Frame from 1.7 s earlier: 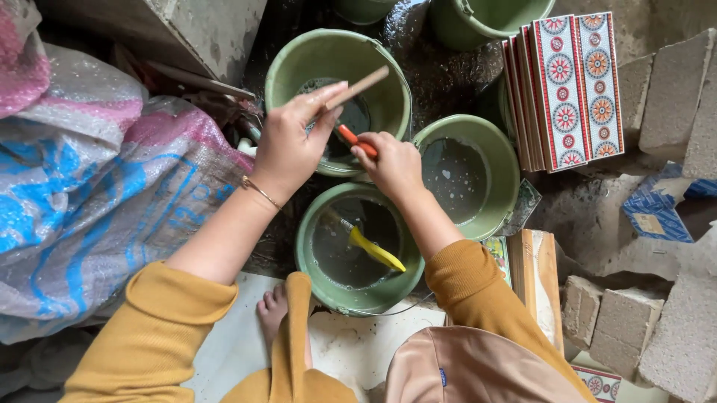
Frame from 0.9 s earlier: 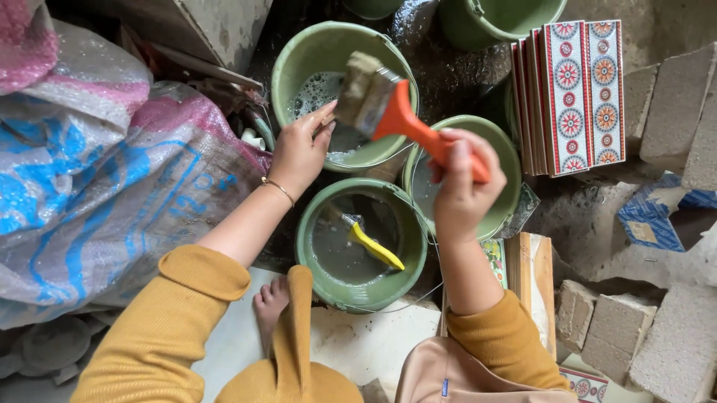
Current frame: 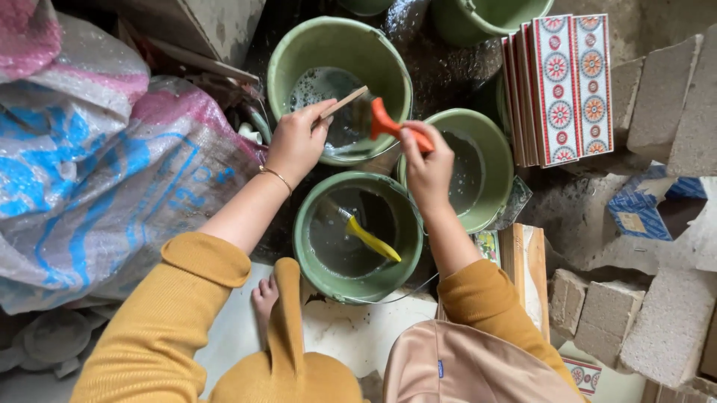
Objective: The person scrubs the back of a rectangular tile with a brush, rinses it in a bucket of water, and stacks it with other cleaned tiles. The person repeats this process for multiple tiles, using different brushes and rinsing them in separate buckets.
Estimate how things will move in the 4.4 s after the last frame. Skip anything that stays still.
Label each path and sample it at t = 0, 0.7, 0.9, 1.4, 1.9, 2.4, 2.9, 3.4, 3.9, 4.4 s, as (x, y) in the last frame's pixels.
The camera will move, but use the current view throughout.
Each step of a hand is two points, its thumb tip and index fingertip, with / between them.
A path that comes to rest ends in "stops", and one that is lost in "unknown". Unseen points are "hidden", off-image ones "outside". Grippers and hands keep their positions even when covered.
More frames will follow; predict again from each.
red patterned rectangular tile: (343, 103) (411, 145) (429, 196) (366, 229) (344, 201) (317, 186) (354, 191) (359, 186) (355, 197) (356, 197)
orange-handled paintbrush: (383, 121) (320, 108) stops
yellow-handled paintbrush: (363, 234) (363, 234) (354, 227) (426, 237) (396, 250) (363, 221) (399, 243) (388, 262) (423, 226) (417, 220)
left hand: (328, 118)/(337, 103) (401, 125)/(410, 107) (427, 163)/(430, 139) (358, 200)/(356, 191) (330, 197)/(325, 189) (338, 206)/(336, 202) (347, 190)/(339, 187) (321, 201)/(321, 196) (339, 207)/(338, 208) (307, 218)/(329, 204)
right hand: (406, 130)/(404, 123) (400, 229)/(394, 218) (380, 251)/(368, 237) (450, 243)/(450, 232) (398, 267)/(402, 263) (389, 244)/(384, 236) (417, 240)/(417, 238) (389, 275)/(390, 266) (444, 250)/(446, 239) (434, 244)/(431, 236)

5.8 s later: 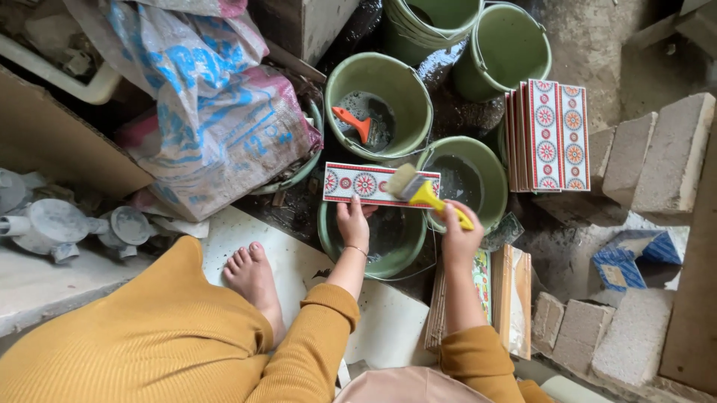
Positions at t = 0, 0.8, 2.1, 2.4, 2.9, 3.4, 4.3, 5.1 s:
red patterned rectangular tile: (380, 186) (379, 186) (377, 184) (384, 183) (380, 185) (389, 184) (399, 181) (380, 189)
yellow-handled paintbrush: (425, 194) (423, 211) (459, 202) (441, 196) (412, 204) (375, 195) (388, 246) (469, 208)
left hand: (355, 195)/(358, 198) (356, 195)/(358, 200) (359, 197)/(358, 201) (390, 196)/(381, 192) (353, 205)/(370, 152) (355, 207)/(364, 147) (393, 178)/(389, 182) (383, 218)/(383, 183)
right hand: (445, 206)/(445, 201) (435, 225)/(439, 215) (478, 215)/(479, 208) (458, 207)/(458, 201) (429, 216)/(428, 211) (381, 205)/(381, 200) (384, 252)/(386, 245) (484, 213)/(481, 205)

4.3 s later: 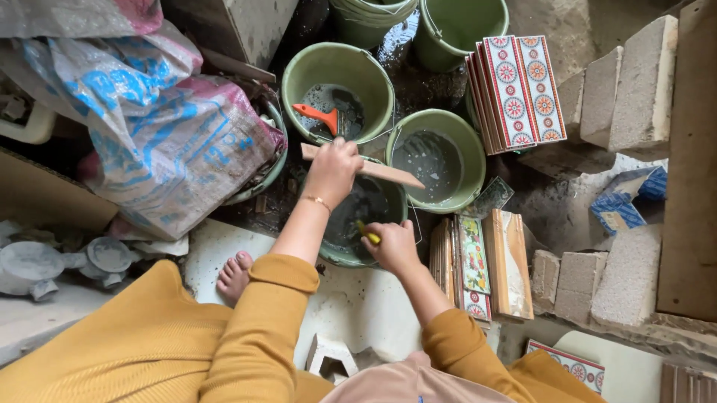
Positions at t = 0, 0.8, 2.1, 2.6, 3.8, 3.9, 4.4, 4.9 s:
red patterned rectangular tile: (364, 168) (350, 179) (353, 176) (345, 170) (351, 179) (349, 180) (351, 178) (355, 177)
yellow-handled paintbrush: (366, 233) (431, 181) (434, 193) (470, 179) (391, 191) (413, 179) (416, 176) (371, 185)
left hand: (358, 166)/(355, 171) (358, 207)/(351, 172) (367, 190)/(360, 190) (358, 189)/(349, 186) (361, 201)/(346, 159) stops
right hand: (364, 240)/(364, 232) (447, 182)/(443, 175) (454, 190)/(451, 185) (490, 183)/(490, 179) (412, 197)/(408, 191) (429, 189)/(426, 183) (432, 187)/(429, 181) (384, 191)/(383, 186)

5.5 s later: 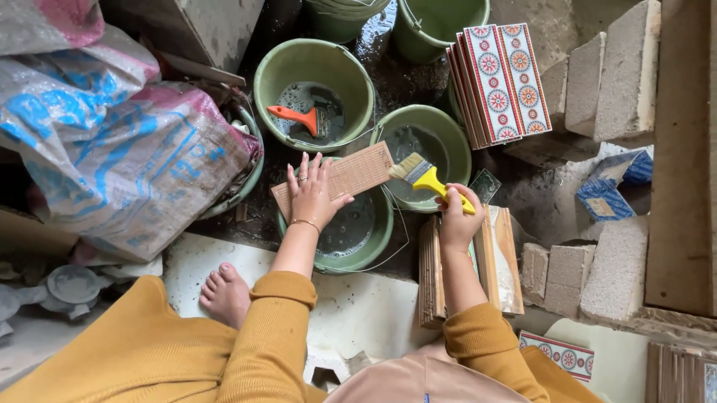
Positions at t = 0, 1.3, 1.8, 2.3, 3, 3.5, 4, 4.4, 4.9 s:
yellow-handled paintbrush: (429, 180) (418, 161) (404, 168) (409, 152) (406, 149) (417, 161) (445, 167) (446, 166) (410, 162)
left hand: (350, 201)/(329, 160) (376, 191)/(368, 144) (368, 188)/(369, 146) (368, 190)/(367, 148) (368, 191)/(369, 145) (369, 190)/(381, 160) (367, 192)/(386, 161) (367, 191)/(379, 160) (368, 193)/(378, 142)
right hand: (451, 189)/(448, 184) (438, 154)/(440, 155) (385, 190)/(393, 156) (388, 160)/(408, 143) (393, 156)/(409, 141) (391, 167)/(410, 153) (418, 165)/(439, 160) (418, 164)/(440, 159) (382, 168)/(400, 155)

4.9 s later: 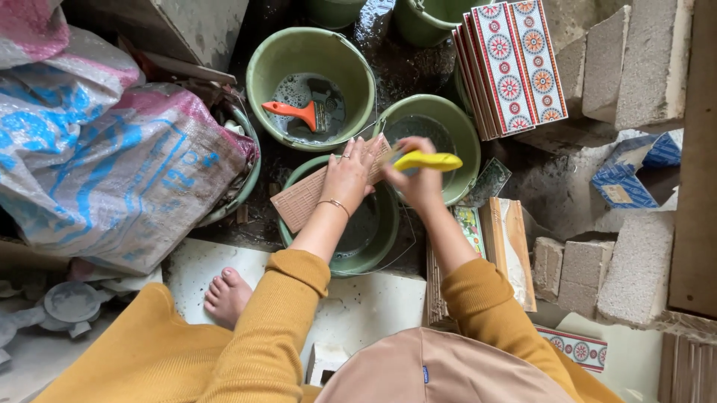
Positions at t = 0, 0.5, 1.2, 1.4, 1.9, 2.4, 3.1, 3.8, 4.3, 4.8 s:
red patterned rectangular tile: (326, 184) (325, 184) (368, 143) (352, 161) (345, 182) (361, 186) (346, 187) (341, 196) (333, 196) (334, 195)
yellow-handled paintbrush: (414, 160) (412, 145) (404, 203) (364, 221) (387, 192) (398, 173) (369, 233) (365, 222) (362, 219) (378, 191)
left hand: (371, 192)/(379, 138) (370, 193)/(373, 132) (366, 160)/(364, 135) (352, 168)/(355, 152) (348, 178)/(347, 171) (337, 145)/(339, 143) (339, 183)/(348, 171) (339, 169)/(343, 157) (319, 158)/(339, 159) (368, 210)/(356, 175)
right hand: (384, 167)/(403, 153) (396, 152)/(415, 140) (388, 196)/(388, 199) (347, 232)/(353, 227) (399, 192)/(397, 188) (428, 178)/(418, 174) (359, 239)/(361, 235) (368, 218)/(366, 215) (383, 221)/(373, 222) (399, 194)/(388, 192)

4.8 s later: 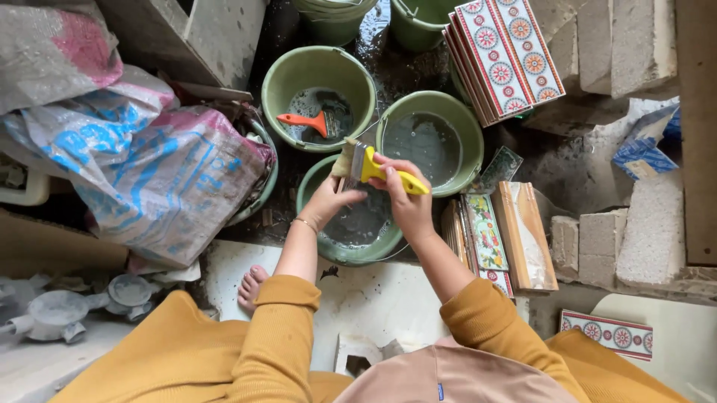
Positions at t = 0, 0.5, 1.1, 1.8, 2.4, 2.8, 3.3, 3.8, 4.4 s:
red patterned rectangular tile: (342, 184) (336, 172) (327, 154) (330, 125) (399, 142) (396, 143) (400, 141) (416, 137) (398, 134)
yellow-handled paintbrush: (373, 168) (376, 175) (399, 183) (367, 219) stops
left hand: (373, 194)/(361, 166) (363, 187)/(367, 161) (313, 140)/(319, 144) (310, 113)/(312, 106) (395, 132)/(388, 126) (387, 134)/(380, 125) (391, 136)/(385, 126) (409, 142)/(407, 123) (391, 137)/(388, 120)
right hand: (390, 168)/(381, 167) (399, 162)/(391, 169) (425, 183)/(417, 184) (357, 235)/(360, 196) (418, 179)/(412, 172) (364, 214)/(368, 215) (420, 135)/(416, 140) (435, 137)/(433, 129) (360, 229)/(363, 230)

